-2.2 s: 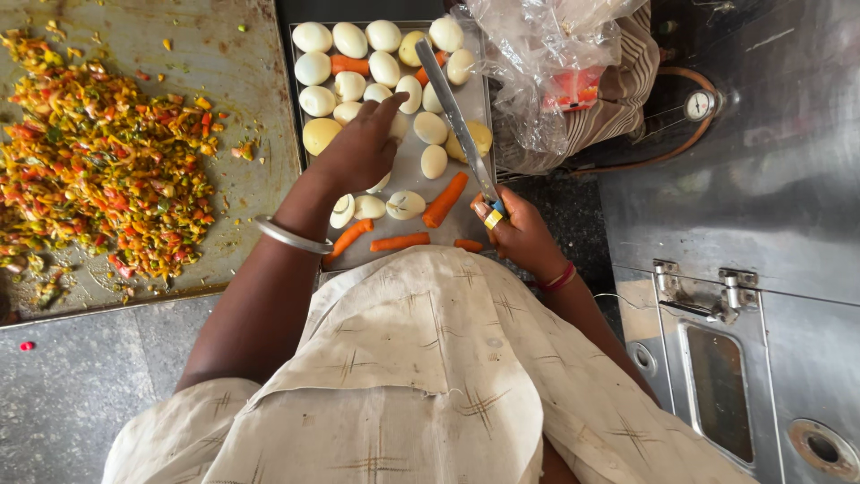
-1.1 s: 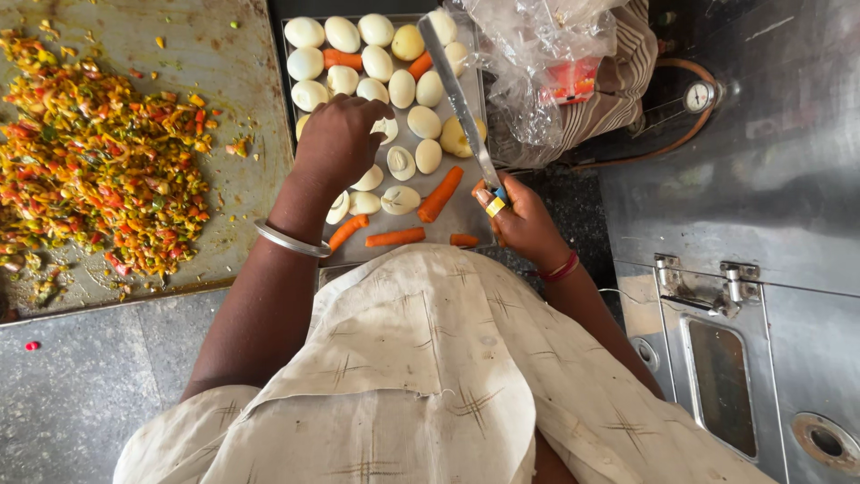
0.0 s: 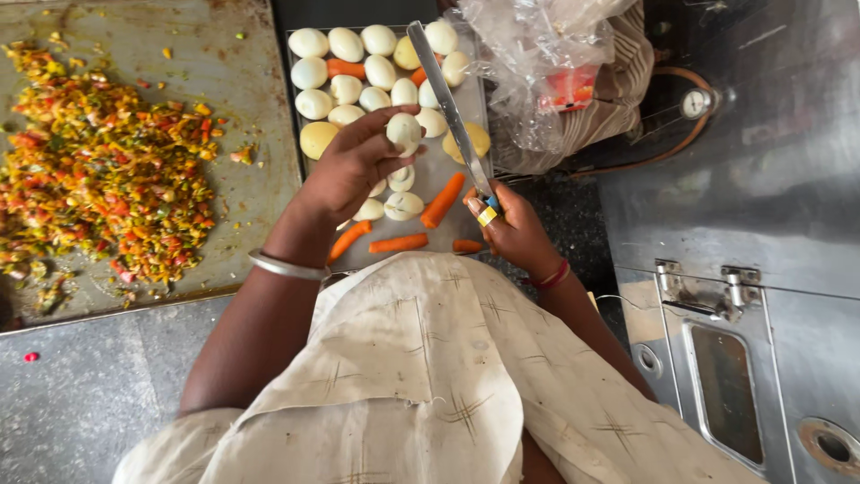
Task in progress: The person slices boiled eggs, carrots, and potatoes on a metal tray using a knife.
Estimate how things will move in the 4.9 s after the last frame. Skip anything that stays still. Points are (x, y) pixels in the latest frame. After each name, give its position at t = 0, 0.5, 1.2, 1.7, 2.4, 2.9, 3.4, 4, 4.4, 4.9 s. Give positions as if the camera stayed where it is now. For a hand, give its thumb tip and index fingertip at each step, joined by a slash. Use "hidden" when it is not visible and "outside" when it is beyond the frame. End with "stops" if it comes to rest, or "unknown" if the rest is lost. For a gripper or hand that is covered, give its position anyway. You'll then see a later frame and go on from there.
long steel knife: (449, 110) (393, 106) (381, 142) (390, 139) (388, 145) (426, 118) (435, 111) (440, 120) (446, 114) (478, 104)
peeled boiled egg: (403, 133) (389, 143) (335, 110) (386, 145) (391, 152) (368, 155) (357, 149) stops
left hand: (400, 145)/(417, 107) (382, 147)/(394, 114) (322, 102)/(335, 77) (380, 146)/(398, 117) (378, 127)/(404, 120) (354, 129)/(375, 129) (367, 167)/(354, 126) (363, 166)/(357, 137) (346, 129)/(339, 115) (420, 141)/(437, 107)
right hand: (472, 205)/(468, 201) (443, 196)/(430, 182) (437, 216)/(431, 220) (444, 215)/(435, 205) (443, 216)/(447, 197) (463, 203)/(454, 208) (470, 202)/(462, 207) (471, 201)/(459, 208) (478, 198)/(463, 206) (499, 186)/(480, 195)

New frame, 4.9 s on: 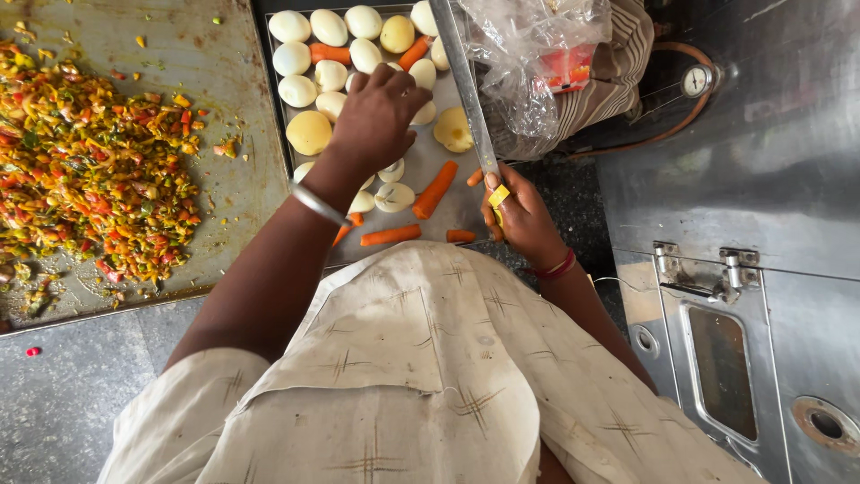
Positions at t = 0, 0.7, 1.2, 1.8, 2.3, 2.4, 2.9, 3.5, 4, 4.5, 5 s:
long steel knife: (466, 91) (444, 94) (410, 96) (393, 115) (390, 113) (391, 123) (388, 120) (378, 131) (376, 130) (394, 119) (456, 109)
peeled boiled egg: (422, 110) (324, 79) (416, 136) (351, 80) (386, 121) (377, 115) (408, 144) (397, 154) (398, 154) (400, 157) (420, 142)
left hand: (409, 132)/(425, 97) (325, 93)/(330, 51) (411, 141)/(418, 111) (343, 89)/(355, 58) (384, 126)/(393, 96) (370, 115)/(377, 87) (399, 142)/(412, 116) (396, 162)/(406, 129) (394, 148)/(408, 128) (362, 120)/(412, 130) (417, 159)/(428, 124)
right hand: (491, 176)/(472, 185) (478, 186)/(460, 194) (448, 183)/(435, 172) (442, 201)/(432, 173) (437, 195)/(432, 184) (441, 199)/(436, 187) (455, 207)/(439, 180) (429, 204)/(427, 202) (431, 205)/(431, 192) (440, 198)/(431, 183) (479, 195)/(464, 193)

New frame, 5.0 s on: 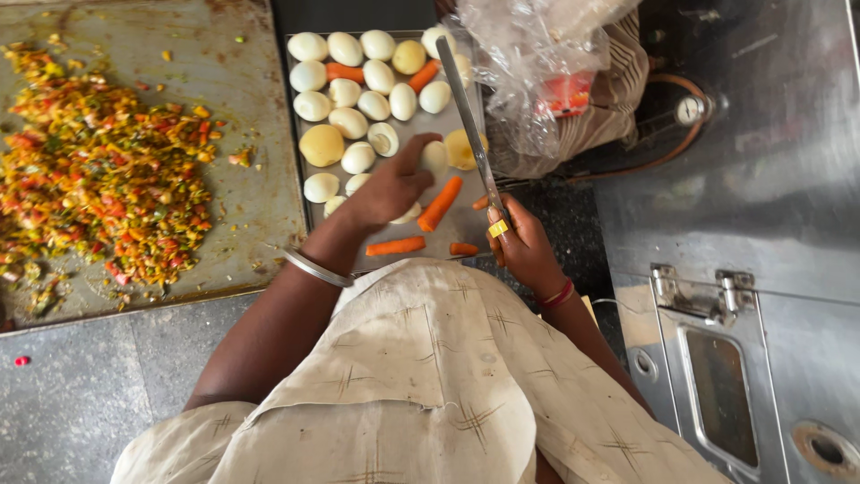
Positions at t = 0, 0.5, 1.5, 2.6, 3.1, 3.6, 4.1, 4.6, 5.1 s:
long steel knife: (469, 128) (474, 126) (466, 116) (462, 120) (462, 117) (456, 130) (443, 134) (443, 127) (425, 144)
peeled boiled egg: (433, 159) (423, 174) (428, 179) stops
peeled boiled egg: (403, 101) (403, 101) (403, 101) (423, 123) (443, 155) (453, 164) (446, 171) (450, 167) (398, 129)
left hand: (430, 175)/(441, 142) (425, 194)/(419, 161) (381, 121)/(376, 100) (432, 139)/(422, 104) (448, 159)/(440, 134) (455, 169)/(451, 148) (442, 162)/(445, 158) (441, 166)/(449, 149) (395, 131)/(397, 101)
right hand: (490, 211)/(476, 209) (494, 210)/(481, 207) (482, 201)/(471, 198) (483, 202)/(476, 198) (483, 200)/(475, 190) (478, 211)/(470, 207) (474, 215)/(467, 214) (472, 209)/(460, 206) (465, 225)/(454, 224)

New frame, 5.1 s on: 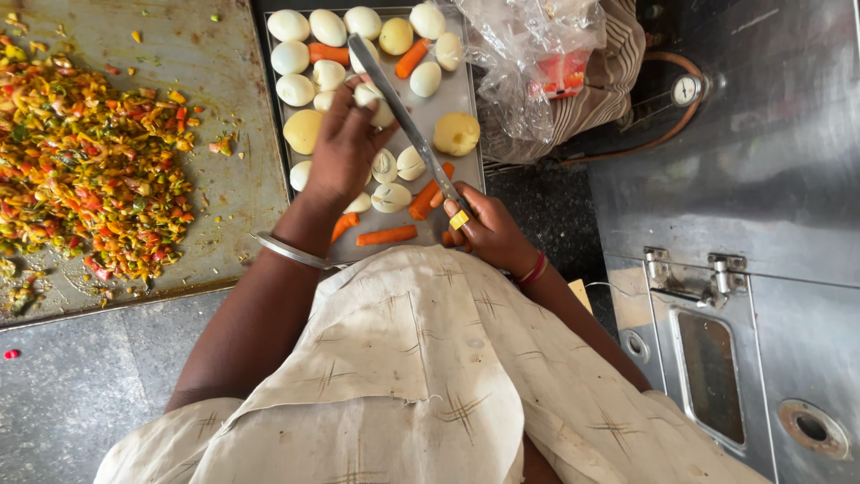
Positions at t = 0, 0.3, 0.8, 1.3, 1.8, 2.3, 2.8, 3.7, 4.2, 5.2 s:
long steel knife: (404, 121) (401, 129) (390, 137) (388, 136) (390, 132) (394, 141) (403, 139) (449, 113) (470, 95) (482, 78)
peeled boiled egg: (374, 104) (366, 108) (358, 119) (375, 139) (395, 142) (400, 148) (400, 147) (401, 123) (405, 118) (411, 128)
left hand: (372, 106)/(375, 75) (363, 111)/(365, 76) (343, 104)/(362, 87) (362, 126)/(383, 113) (379, 133)/(398, 117) (384, 138)/(400, 118) (384, 137)/(406, 115) (400, 132)/(412, 95) (404, 139)/(407, 100) (437, 92)/(435, 47)
right hand: (446, 205)/(435, 205) (444, 208)/(438, 212) (433, 207)/(429, 206) (431, 207)/(433, 198) (442, 203)/(442, 181) (444, 207)/(450, 191) (446, 206)/(452, 199) (471, 195)/(462, 192) (482, 182)/(476, 179) (485, 165)/(476, 161)

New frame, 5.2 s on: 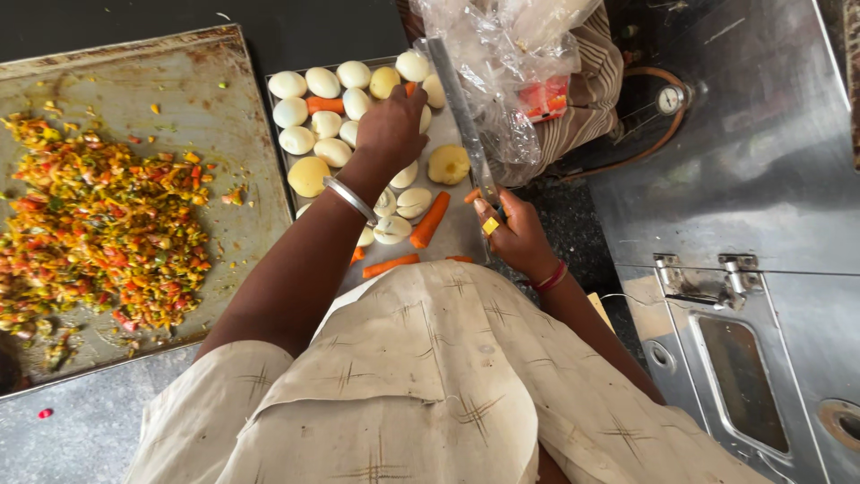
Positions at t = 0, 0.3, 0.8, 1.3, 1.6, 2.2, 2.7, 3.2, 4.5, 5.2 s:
long steel knife: (464, 128) (461, 136) (408, 154) (384, 190) (393, 191) (391, 193) (394, 196) (400, 199) (438, 135) (451, 144)
peeled boiled egg: (422, 118) (414, 124) (406, 176) (334, 162) (354, 163) (390, 197) (389, 195) (390, 194) (420, 137) (412, 137)
left hand: (425, 141)/(419, 102) (417, 147)/(412, 110) (408, 199)/(405, 153) (334, 163)/(333, 140) (362, 175)/(356, 149) (391, 171)/(399, 161) (383, 171)/(399, 160) (383, 173)/(398, 162) (416, 152)/(423, 117) (346, 147)/(331, 128)
right hand: (476, 206)/(467, 203) (478, 214)/(468, 212) (439, 226)/(439, 217) (433, 252)/(432, 238) (440, 250)/(441, 240) (436, 254)/(437, 242) (435, 255)/(432, 236) (439, 246)/(432, 236) (475, 209)/(457, 202) (475, 218)/(461, 210)

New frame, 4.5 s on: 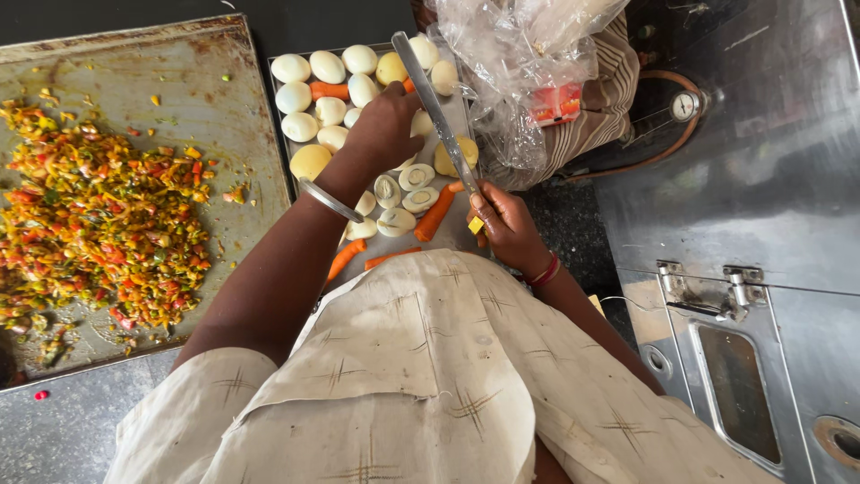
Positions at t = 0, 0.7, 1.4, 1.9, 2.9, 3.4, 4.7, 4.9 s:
long steel knife: (438, 121) (451, 131) (411, 152) (400, 144) (394, 146) (387, 152) (368, 173) (371, 172)
peeled boiled potato: (310, 163) (307, 161) (303, 159) (310, 164) (388, 178) (376, 179) (377, 188) (380, 186)
left hand: (416, 139)/(425, 103) (345, 131)/(331, 111) (308, 170)/(292, 135) (312, 185)/(303, 142) (383, 186)/(382, 147) (362, 179)/(365, 156) (359, 166)/(376, 160) (363, 165)/(378, 160)
right hand: (472, 198)/(454, 191) (473, 208)/(458, 199) (446, 226)/(438, 221) (437, 220)/(435, 219) (433, 230)/(430, 221) (424, 229)/(424, 225) (431, 227)/(426, 235) (430, 227)/(423, 240)

